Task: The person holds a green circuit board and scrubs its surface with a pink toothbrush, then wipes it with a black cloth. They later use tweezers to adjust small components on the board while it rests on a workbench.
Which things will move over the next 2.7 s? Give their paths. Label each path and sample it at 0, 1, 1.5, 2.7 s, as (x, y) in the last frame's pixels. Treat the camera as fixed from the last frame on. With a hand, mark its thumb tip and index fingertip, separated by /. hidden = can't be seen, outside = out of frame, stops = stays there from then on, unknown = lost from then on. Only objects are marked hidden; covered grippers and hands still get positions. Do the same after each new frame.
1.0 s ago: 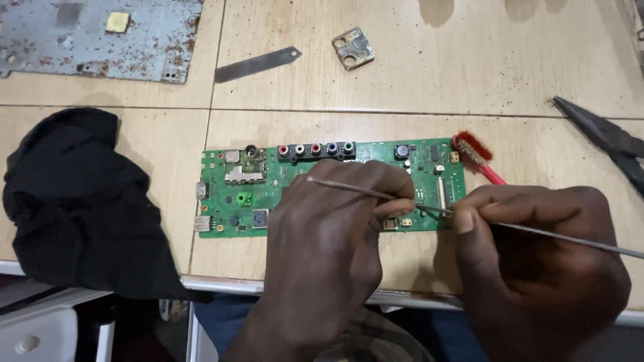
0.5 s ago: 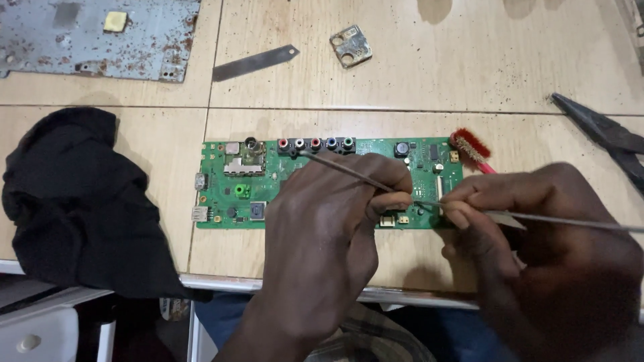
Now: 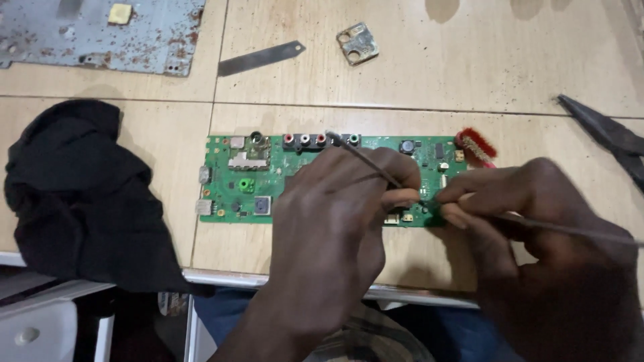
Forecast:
short metal needle probe with an eye: (374, 167) (391, 191) (397, 202) (370, 170)
long thin metal probe: (543, 225) (550, 229) (551, 240) (547, 225)
left hand: (394, 192)/(414, 199) (381, 210)/(429, 196) (369, 238)/(439, 196) (373, 199)/(423, 192)
right hand: (463, 197)/(455, 211) (472, 203)/(462, 230) (465, 207)/(462, 238) (460, 207)/(455, 225)

